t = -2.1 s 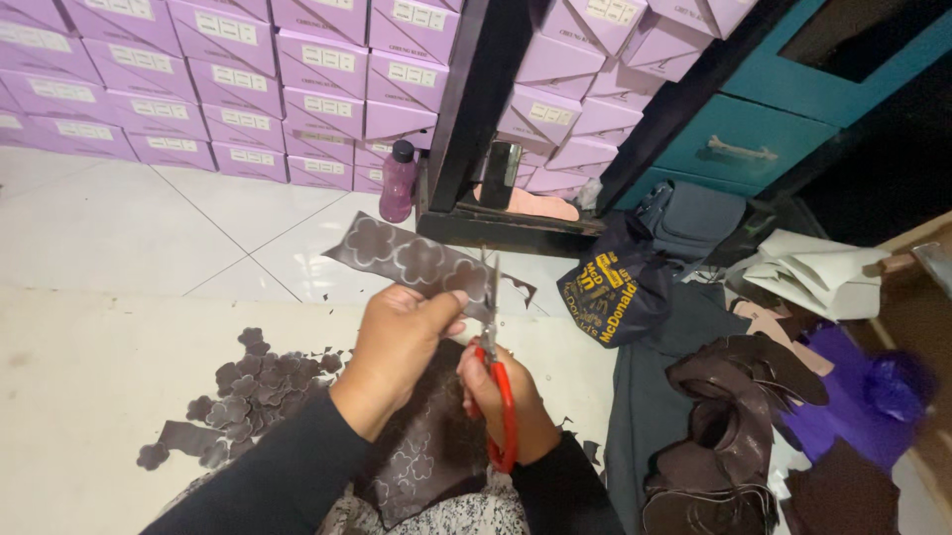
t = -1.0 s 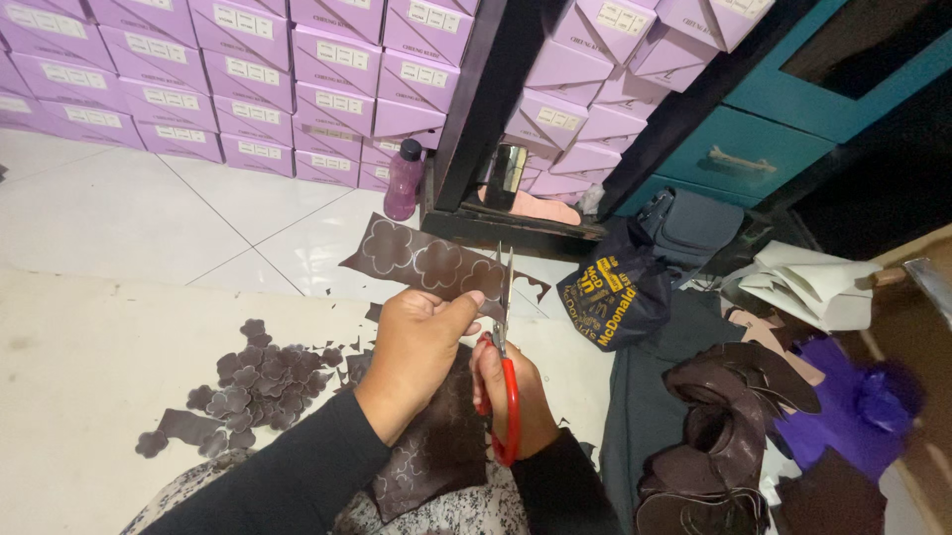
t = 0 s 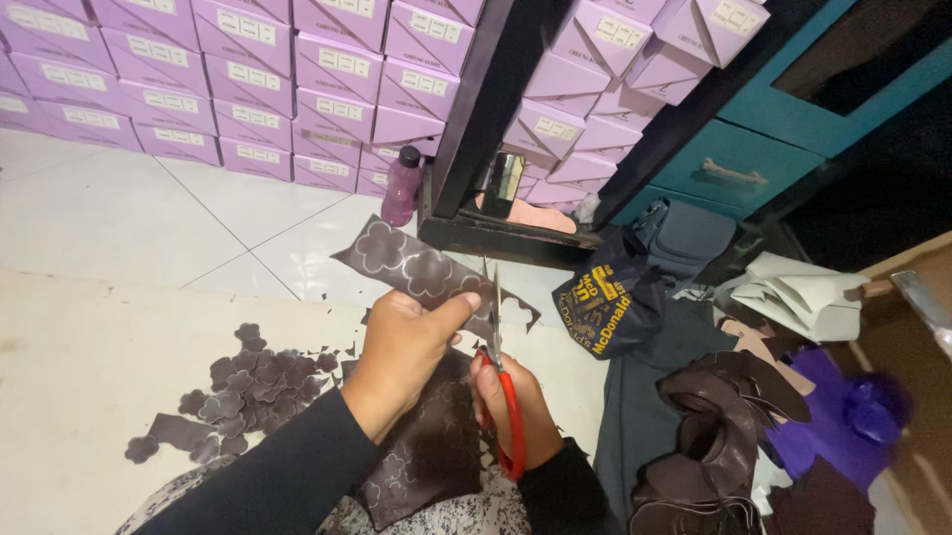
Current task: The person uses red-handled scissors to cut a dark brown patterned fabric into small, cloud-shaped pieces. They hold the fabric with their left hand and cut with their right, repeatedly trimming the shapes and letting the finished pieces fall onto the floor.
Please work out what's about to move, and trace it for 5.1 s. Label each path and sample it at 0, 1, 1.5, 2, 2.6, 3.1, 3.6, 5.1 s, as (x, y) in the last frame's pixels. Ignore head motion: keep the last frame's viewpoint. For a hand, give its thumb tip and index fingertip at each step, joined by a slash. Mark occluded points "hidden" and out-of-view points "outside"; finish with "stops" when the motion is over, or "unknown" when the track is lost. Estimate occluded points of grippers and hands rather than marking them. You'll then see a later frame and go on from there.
red-handled scissors: (497, 364) (495, 358) (492, 363) (488, 366) (486, 364) (482, 365) (481, 365) (470, 376)
brown fabric strip with flower outlines: (422, 272) (426, 289) (411, 279) (407, 271) (409, 267) (410, 257) (421, 255) (437, 274)
left hand: (473, 300)/(471, 316) (474, 301)/(472, 327) (460, 294)/(457, 313) (454, 292)/(447, 311) (455, 298)/(446, 316) (448, 293)/(448, 290) (457, 307)/(452, 291) (439, 312)/(446, 278)
right hand: (484, 365)/(474, 387) (480, 353)/(468, 384) (474, 359)/(473, 391) (471, 363)/(480, 400) (469, 363)/(473, 396) (464, 362)/(475, 400) (464, 363)/(466, 394) (451, 383)/(456, 402)

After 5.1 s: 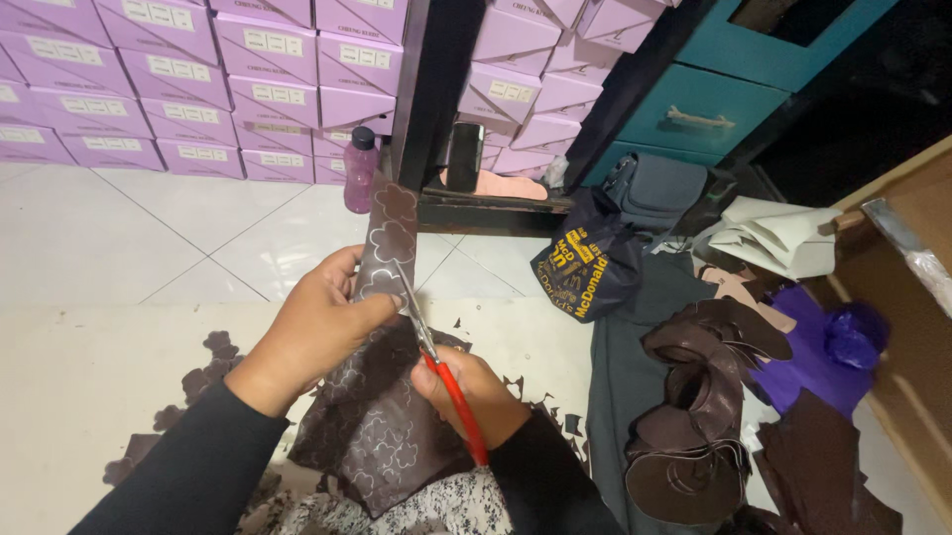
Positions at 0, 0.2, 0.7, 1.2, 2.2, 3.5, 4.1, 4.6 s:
red-handled scissors: (436, 361) (435, 360) (433, 366) (429, 366) (449, 358) (453, 346) stops
brown fabric strip with flower outlines: (387, 260) (386, 257) (385, 256) (392, 264) (404, 250) (380, 270) (377, 262) (370, 260)
left hand: (393, 299)/(398, 263) (394, 299)/(398, 265) (380, 308)/(385, 263) (384, 312)/(387, 263) (409, 304)/(410, 296) (429, 305)/(427, 313) (418, 292)/(423, 290) (412, 290)/(418, 285)
right hand: (415, 370)/(425, 388) (415, 365)/(427, 388) (415, 372)/(436, 400) (408, 377)/(426, 395) (432, 364)/(429, 379) (435, 347)/(425, 365) (434, 358)/(426, 373) (434, 350)/(438, 377)

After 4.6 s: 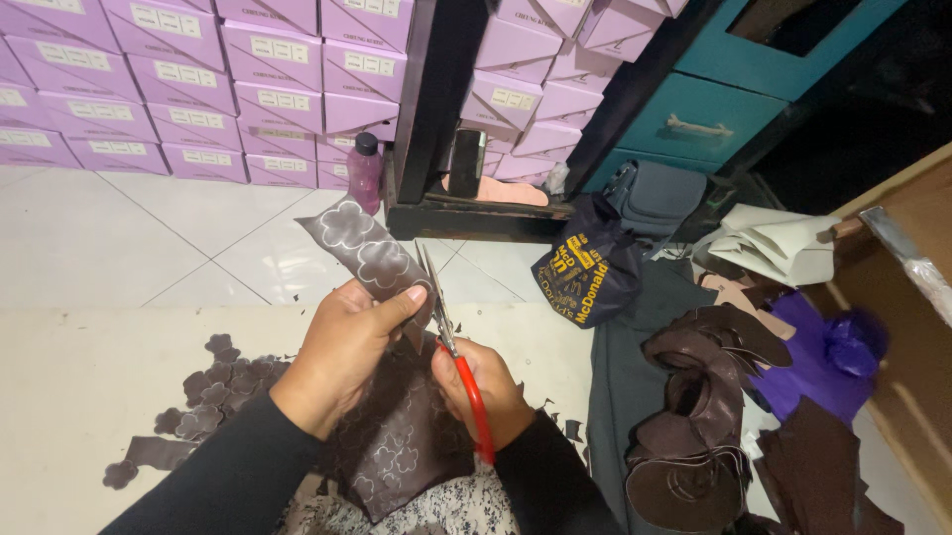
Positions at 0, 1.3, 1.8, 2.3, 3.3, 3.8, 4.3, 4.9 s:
brown fabric strip with flower outlines: (375, 263) (375, 264) (376, 265) (380, 262) (411, 246) (423, 245) (420, 263) (426, 256)
left hand: (416, 294)/(422, 288) (404, 307)/(409, 299) (400, 309)/(409, 302) (403, 304)/(413, 300) (404, 279)/(412, 284) (413, 281)/(420, 287) (408, 294)/(415, 294) (409, 287)/(418, 279)
right hand: (438, 353)/(440, 380) (430, 369)/(437, 390) (430, 373)/(434, 395) (432, 369)/(438, 394) (419, 356)/(418, 381) (425, 349)/(426, 380) (426, 359)/(429, 385) (427, 351)/(427, 378)

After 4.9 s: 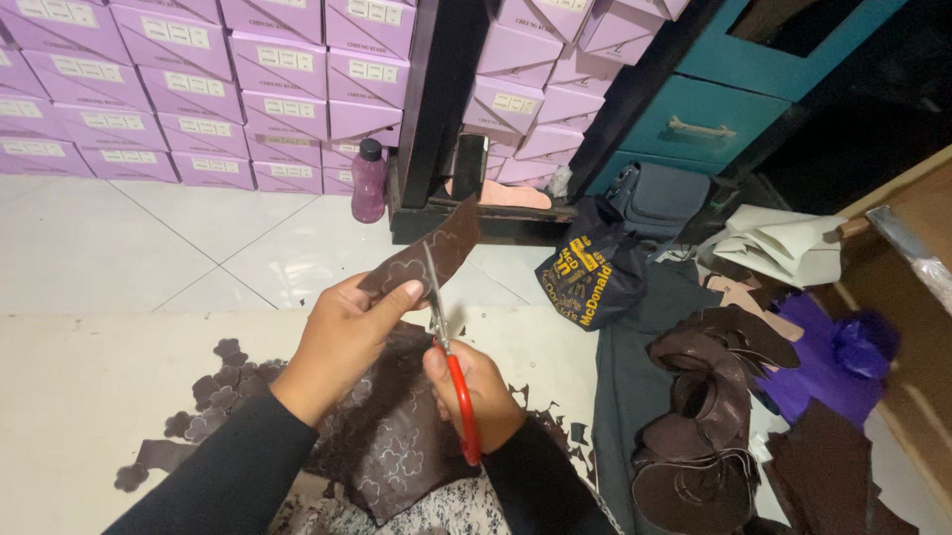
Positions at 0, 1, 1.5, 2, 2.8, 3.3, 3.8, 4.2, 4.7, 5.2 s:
brown fabric strip with flower outlines: (428, 259) (434, 265) (436, 270) (414, 285) (419, 295) (433, 294) (450, 300) (450, 277) (442, 286) (453, 269)
left hand: (412, 290)/(421, 282) (413, 293)/(426, 292) (411, 292)/(420, 288) (396, 301)/(406, 297) (404, 310)/(415, 309) (411, 312)/(421, 310) (409, 307)/(409, 302) (425, 313)/(421, 305) (422, 306)/(424, 302) (419, 303)/(416, 304)
right hand: (430, 353)/(430, 380) (428, 361)/(427, 382) (437, 361)/(443, 390) (429, 372)/(443, 396) (435, 374)/(440, 395) (435, 372)/(436, 392) (431, 378)/(431, 390) (444, 368)/(438, 385) stops

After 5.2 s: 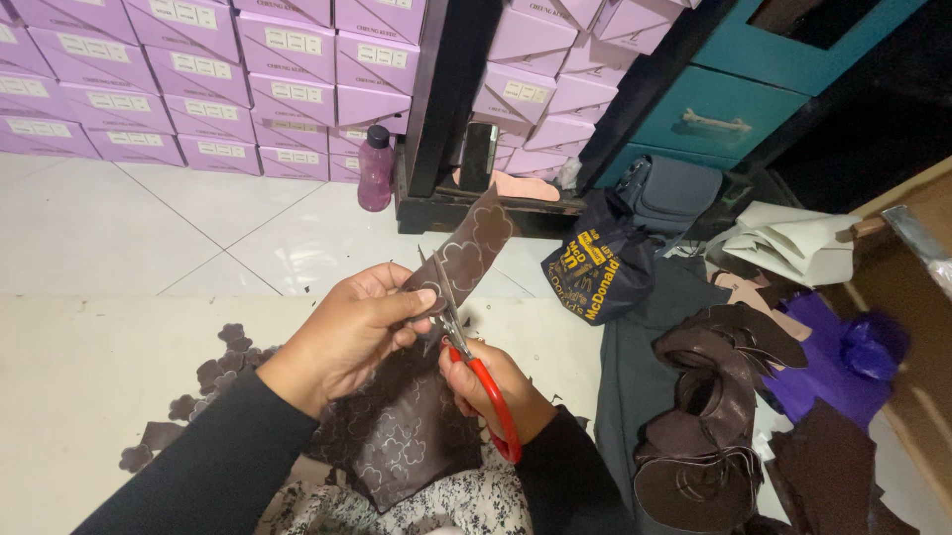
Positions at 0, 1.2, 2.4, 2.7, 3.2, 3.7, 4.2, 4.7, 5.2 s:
brown fabric strip with flower outlines: (461, 259) (460, 260) (458, 291) (457, 291) (455, 302) (458, 308) (460, 304) stops
right hand: (452, 364)/(448, 380) (446, 359)/(444, 370) (437, 351)/(441, 370) (438, 349)/(448, 376) (439, 355)/(439, 373) (435, 357)/(433, 370) (438, 350)/(432, 365) (438, 357)/(433, 369) (445, 351)/(436, 369)

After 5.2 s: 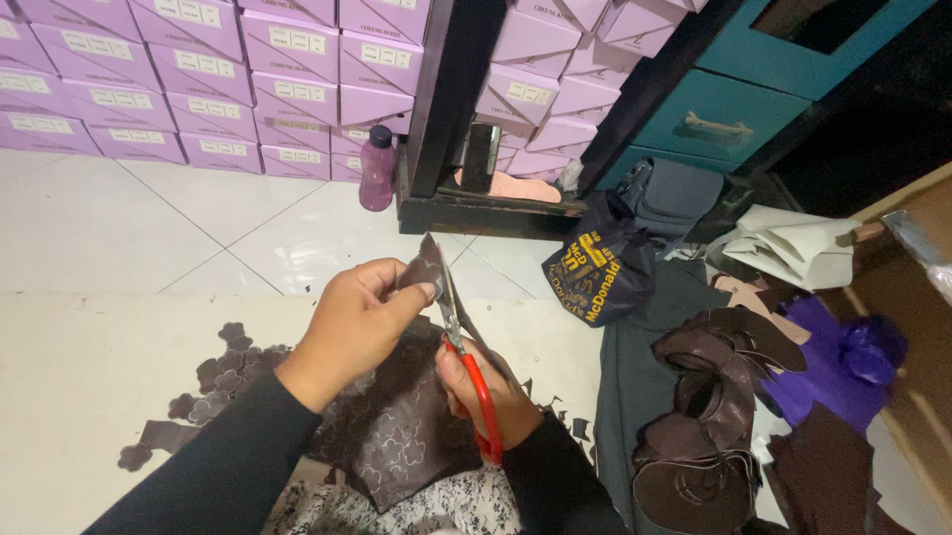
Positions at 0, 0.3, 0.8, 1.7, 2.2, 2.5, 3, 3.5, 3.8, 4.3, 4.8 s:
left hand: (426, 291)/(431, 299) (426, 293)/(428, 304) (424, 294)/(429, 301) (412, 300)/(418, 305) (418, 294)/(409, 287) (433, 300)/(428, 293) (432, 298)/(435, 299) (432, 298)/(438, 299) (432, 294)/(439, 294) (427, 292)/(430, 297) (422, 301)/(429, 304)
right hand: (447, 352)/(438, 370) (446, 354)/(439, 370) (452, 357)/(451, 379) (447, 367)/(446, 385) (446, 368)/(446, 386) (457, 364)/(444, 383) (455, 356)/(446, 381) (459, 370)/(450, 385) (453, 356)/(449, 378) (446, 359)/(448, 382) (446, 362)/(448, 382)

